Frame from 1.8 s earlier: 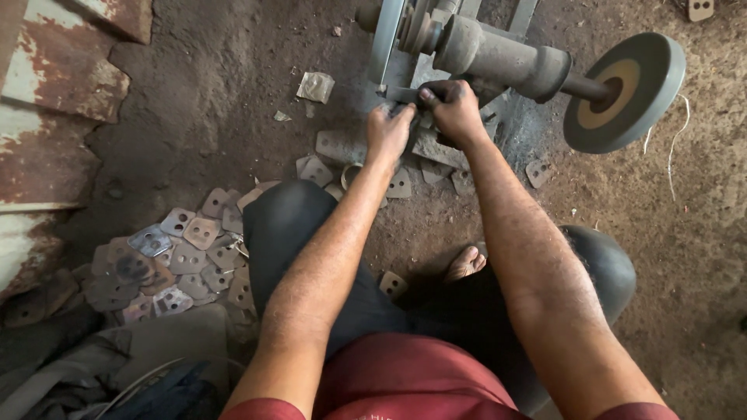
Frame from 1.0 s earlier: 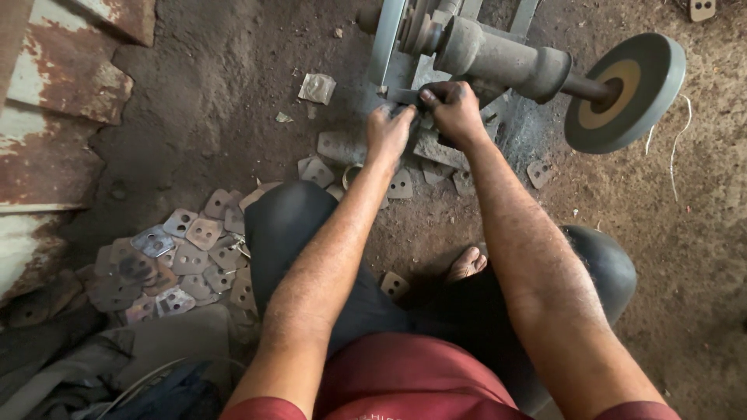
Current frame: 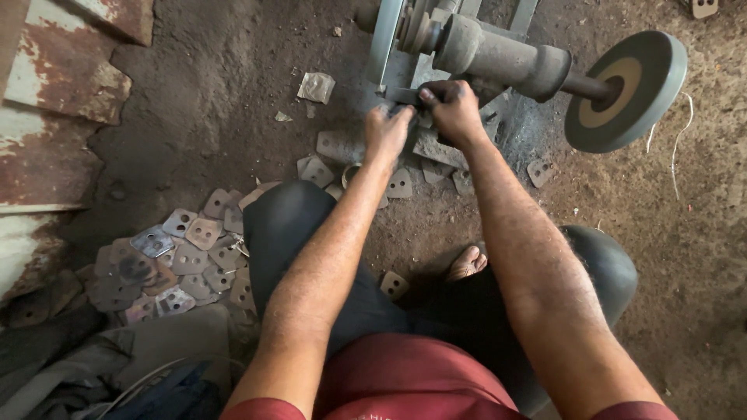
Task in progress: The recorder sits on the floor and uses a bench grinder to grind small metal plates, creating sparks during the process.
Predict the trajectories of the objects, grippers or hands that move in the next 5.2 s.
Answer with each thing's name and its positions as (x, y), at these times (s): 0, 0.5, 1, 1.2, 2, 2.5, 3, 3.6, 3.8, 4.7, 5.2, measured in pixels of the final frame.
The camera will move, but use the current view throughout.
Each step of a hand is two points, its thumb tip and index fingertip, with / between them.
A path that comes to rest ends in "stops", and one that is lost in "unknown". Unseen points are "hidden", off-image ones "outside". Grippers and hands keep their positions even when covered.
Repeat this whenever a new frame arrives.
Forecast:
small dark metal bar with a ground tip: (403, 94) (402, 97) (401, 99) (401, 99) (392, 111) (394, 108) (393, 112) hidden hidden (383, 146) (415, 129)
left hand: (408, 110)/(410, 112) (408, 112)/(409, 110) (406, 114)/(408, 115) (407, 114)/(408, 114) (389, 103)/(396, 113) (390, 102)/(399, 114) (392, 101)/(399, 112) (370, 115)/(378, 120) (358, 115)/(366, 114) (380, 133)/(372, 144) (401, 111)/(410, 117)
right hand: (421, 91)/(419, 90) (421, 94)/(419, 91) (419, 95)/(417, 92) (420, 95)/(418, 93) (404, 127)/(409, 112) (406, 125)/(410, 117) (404, 119)/(407, 114) (381, 166)/(391, 165) (370, 181)/(369, 182) (399, 167)/(402, 159) (431, 150)/(447, 136)

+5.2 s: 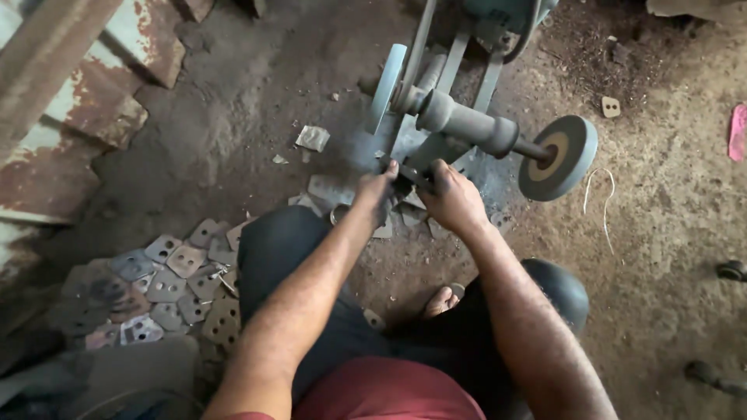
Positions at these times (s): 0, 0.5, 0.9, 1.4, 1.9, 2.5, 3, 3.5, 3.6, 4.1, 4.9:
small dark metal bar with a ground tip: (407, 174) (404, 162) (400, 166) (398, 152) (396, 149) (395, 147) (394, 147) (393, 150) stops
left hand: (395, 161)/(402, 167) (402, 158)/(403, 162) (394, 155)/(400, 166) (390, 148)/(401, 155) (392, 145)/(402, 151) (408, 147)/(408, 150) (411, 152)/(406, 155) (410, 151)/(406, 154) (409, 152)/(406, 154) (411, 153)/(406, 159) (406, 155)/(401, 159)
right hand: (421, 187)/(434, 177) (419, 175)/(430, 166) (413, 171)/(420, 165) (409, 154)/(414, 151) (407, 149)/(414, 151) (408, 148)/(409, 146) (406, 145)/(406, 147) (404, 149)/(404, 149) stops

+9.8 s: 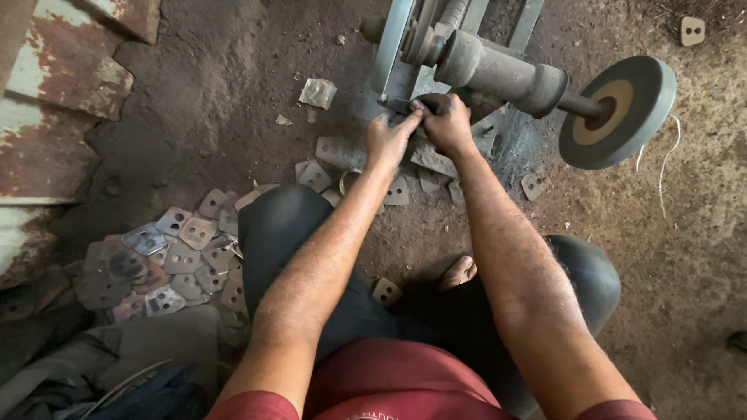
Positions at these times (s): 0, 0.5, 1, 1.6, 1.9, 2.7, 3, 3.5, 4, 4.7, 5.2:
left hand: (417, 115)/(413, 115) (399, 107)/(401, 118) (391, 110)/(398, 117) (400, 104)/(407, 112) (412, 102)/(415, 112) (411, 109)/(412, 110) (412, 110)/(413, 109) stops
right hand: (413, 102)/(414, 101) (407, 114)/(408, 106) (400, 130)/(407, 117) (412, 112)/(412, 103) (418, 104)/(417, 98) stops

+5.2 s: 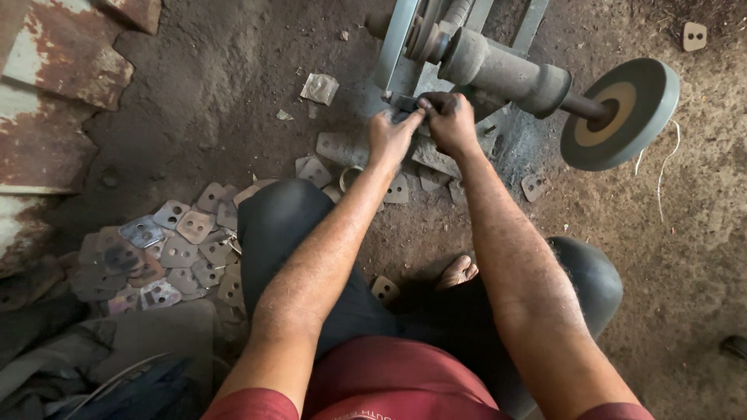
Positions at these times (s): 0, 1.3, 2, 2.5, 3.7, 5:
small dark metal bar with a ground tip: (406, 103) (414, 102) (453, 121) (441, 121) (446, 135) (427, 127)
left hand: (417, 114)/(415, 115) (410, 99)/(418, 113) (461, 130)/(449, 129) (450, 133)/(435, 128) (451, 143)/(438, 139) (423, 132)/(429, 113)
right hand: (421, 102)/(420, 97) (435, 129)/(444, 122) (472, 121)/(462, 123) (461, 122)/(452, 122) (477, 108)/(458, 123) (457, 130)/(444, 122)

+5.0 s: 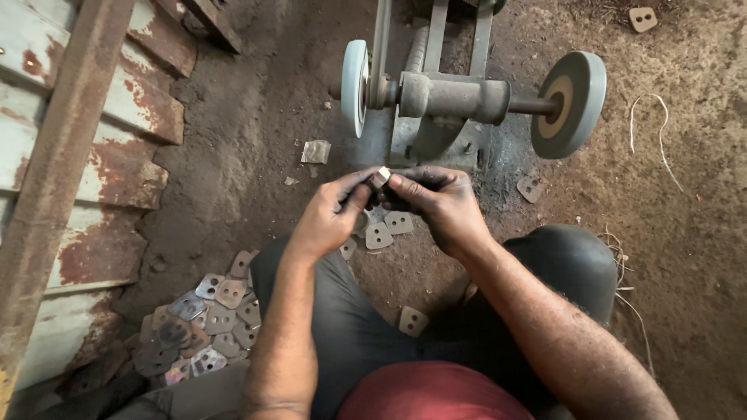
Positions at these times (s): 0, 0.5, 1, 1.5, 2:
small dark metal bar with a ground tip: (375, 183) (365, 153) (355, 145) (361, 144) (356, 150)
left hand: (371, 188)/(379, 170) (365, 155)/(367, 154) (355, 145)/(358, 146) (358, 143)/(360, 145) (354, 148)/(359, 151)
right hand: (397, 180)/(389, 176) (364, 185)/(372, 153) (363, 166)/(370, 149) (364, 164)/(371, 149) (360, 168)/(369, 156)

